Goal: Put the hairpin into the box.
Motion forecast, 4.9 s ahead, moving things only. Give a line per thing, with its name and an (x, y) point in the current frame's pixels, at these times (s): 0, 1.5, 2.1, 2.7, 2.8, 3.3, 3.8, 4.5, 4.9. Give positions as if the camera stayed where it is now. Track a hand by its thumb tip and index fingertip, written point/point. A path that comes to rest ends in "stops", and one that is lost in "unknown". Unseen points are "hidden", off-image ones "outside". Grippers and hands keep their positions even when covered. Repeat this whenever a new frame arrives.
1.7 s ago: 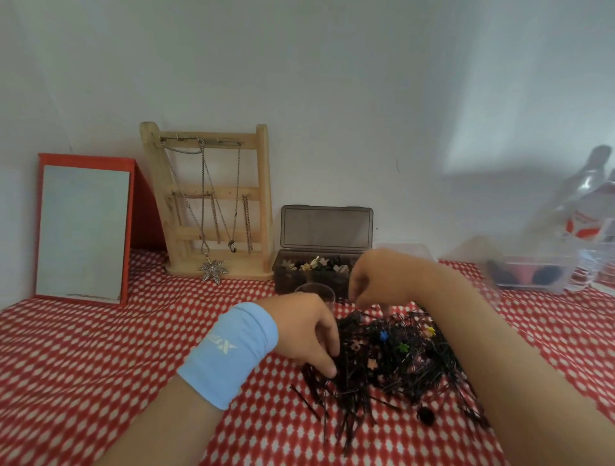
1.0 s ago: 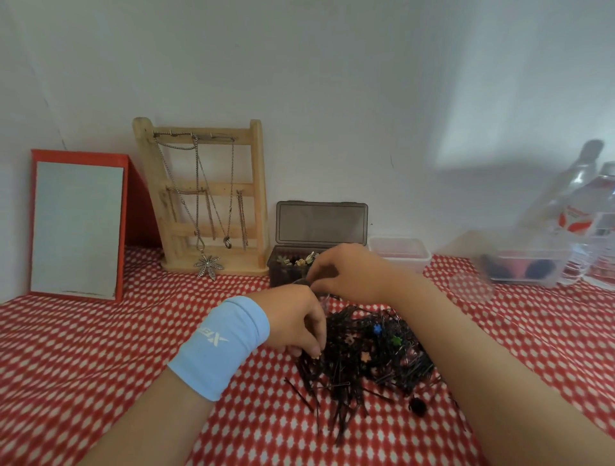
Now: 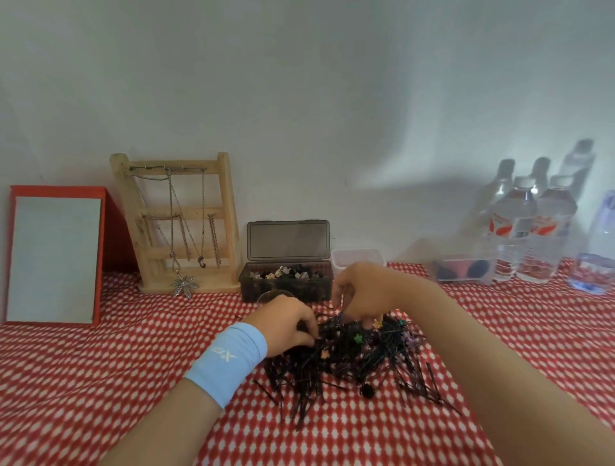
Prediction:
small round clear container: (276, 300) (277, 305) (314, 307) stops
left hand: (316, 338)/(320, 336) (292, 315)/(276, 281) (375, 360)/(376, 344) (369, 386)/(376, 378) (370, 369)/(379, 361) (313, 250)/(316, 253) (308, 259)/(316, 259) (348, 294)/(348, 295) (355, 287)/(357, 290)
right hand: (347, 315)/(338, 311) (301, 292)/(294, 300) (384, 328)/(376, 328) (395, 351)/(385, 342) (388, 338)/(375, 331) (319, 257)/(320, 253) (338, 255)/(330, 254) (380, 296)/(372, 292) (374, 297)/(368, 291)

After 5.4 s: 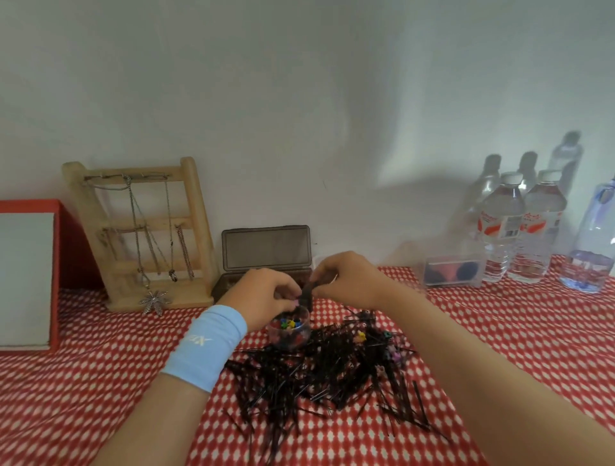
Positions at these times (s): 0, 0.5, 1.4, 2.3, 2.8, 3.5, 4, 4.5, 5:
small round clear container: (289, 328) (287, 327) (306, 327) (306, 327) (306, 327) (297, 328) (321, 324) (360, 323) (360, 322)
left hand: (296, 303)/(303, 295) (301, 329)/(296, 294) (362, 333)/(367, 316) (364, 327)/(363, 323) (336, 304)/(338, 304) (314, 335)/(304, 292) (330, 331)/(327, 282) (363, 327)/(361, 283) (404, 350)/(401, 339)
right hand: (313, 292)/(309, 284) (310, 303)/(305, 300) (384, 323)/(379, 319) (392, 339)/(389, 332) (393, 339)/(386, 335) (334, 294)/(329, 293) (365, 302)/(356, 300) (381, 331)/(377, 330) (400, 333)/(379, 331)

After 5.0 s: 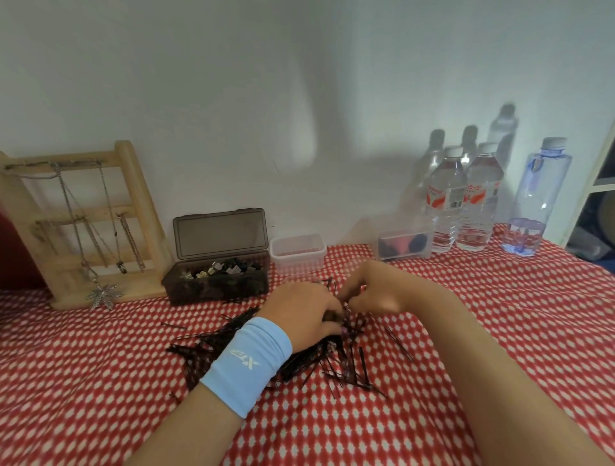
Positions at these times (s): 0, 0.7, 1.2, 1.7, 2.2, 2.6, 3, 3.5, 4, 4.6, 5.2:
small round clear container: (304, 296) (307, 297) (307, 297) (307, 297) (307, 297) (307, 297) (307, 297) (307, 297) (294, 294) (224, 301) (220, 309)
left hand: (350, 320)/(349, 311) (339, 332)/(339, 333) (305, 295)/(309, 296) (295, 275)/(298, 269) (337, 322)/(337, 312) (342, 322)/(351, 313) (346, 330)/(350, 325) (310, 293)/(310, 288) (304, 309)/(297, 265) (237, 315)/(232, 271) (232, 323)/(229, 276)
right hand: (349, 305)/(329, 304) (339, 316)/(332, 312) (302, 278)/(300, 274) (331, 325)/(328, 319) (340, 317)/(330, 311) (349, 319)/(335, 302) (344, 286)/(330, 267) (308, 269)/(300, 255) (307, 296)/(302, 271) (301, 306)/(277, 293) (279, 296)/(273, 283)

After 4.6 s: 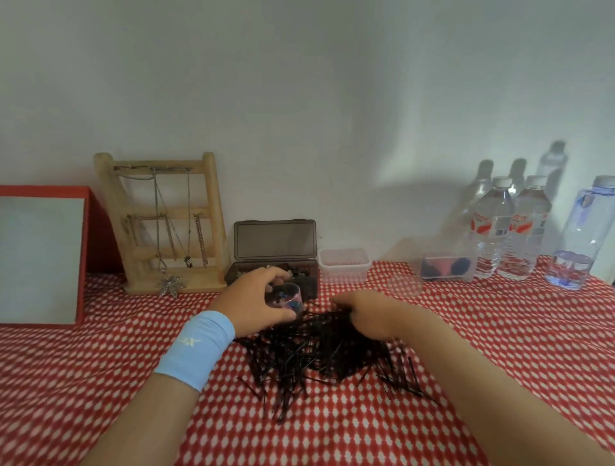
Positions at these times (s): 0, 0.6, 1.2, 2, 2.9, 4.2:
small round clear container: (285, 300) (281, 306) (246, 292) (220, 315) (220, 315) (230, 308)
pile of black hairpins: (322, 348) (322, 348) (322, 348) (315, 354) (334, 355) (319, 364)
left hand: (297, 313)/(293, 273) (293, 320)/(290, 277) (260, 312)/(251, 264) (296, 346)/(292, 314) (341, 352)/(344, 319) (242, 311)/(229, 281)
right hand: (352, 313)/(328, 299) (333, 300)/(328, 288) (273, 266)/(265, 270) (308, 334)/(303, 306) (361, 337)/(353, 312) (307, 311)/(290, 305)

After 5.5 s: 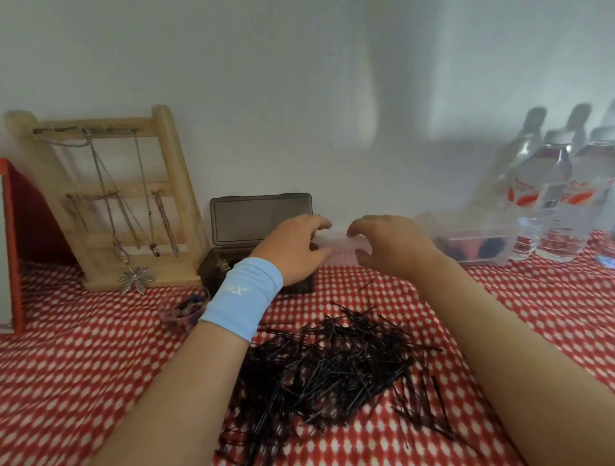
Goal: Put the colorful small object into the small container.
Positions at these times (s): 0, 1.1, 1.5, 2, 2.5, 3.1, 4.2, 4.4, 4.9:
clear pinkish box with hinged lid: (340, 249) (345, 242) (352, 244) (347, 258) (347, 252) stops
pile of black hairpins: (325, 375) (325, 375) (325, 375) (325, 375) (325, 375) (330, 372) (328, 380) (320, 372) (311, 366)
left hand: (330, 246)/(331, 219) (338, 246)/(323, 191) (347, 247)/(336, 227) (348, 251)/(344, 235) (341, 265)/(348, 262) (403, 377)/(386, 305) (412, 379)/(413, 366) (369, 344)/(368, 332) (340, 396)/(330, 307)
right hand: (355, 247)/(347, 232) (376, 204)/(369, 182) (374, 210)/(370, 201) (367, 248)/(353, 236) (361, 277)/(346, 282) (387, 341)/(383, 319) (464, 357)/(450, 320) (399, 316)/(384, 307) (390, 365)/(346, 308)

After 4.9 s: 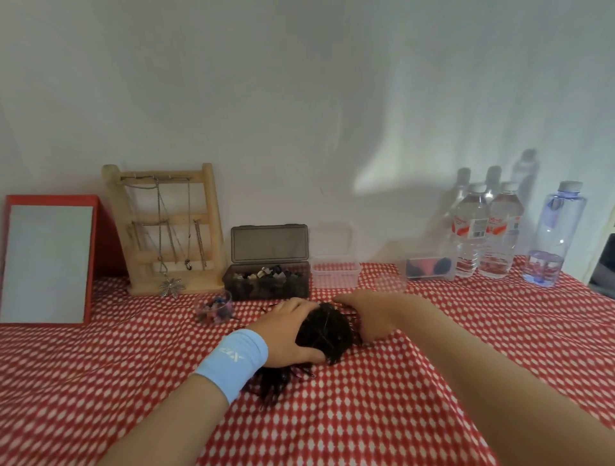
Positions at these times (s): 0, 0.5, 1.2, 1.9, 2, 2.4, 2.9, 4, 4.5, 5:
small bunch of black hairpins: hidden hidden hidden (331, 285) (328, 284) (326, 275) (333, 271) (334, 254) (325, 267) (331, 267)
left hand: (326, 357)/(319, 302) (311, 313)/(320, 288) (314, 302)/(314, 287) (306, 290)/(308, 279) (304, 286)/(307, 277) (295, 256)/(301, 244) (310, 256)/(314, 254) (307, 228)/(307, 240) (324, 240)/(328, 236) (323, 241)/(332, 229)
right hand: (361, 340)/(331, 304) (323, 317)/(337, 312) (325, 305)/(322, 308) (320, 283)/(323, 287) (310, 283)/(318, 288) (310, 270)/(310, 280) (321, 271)/(320, 275) (326, 239)/(321, 245) (317, 265)/(307, 260) (320, 253)/(314, 256)

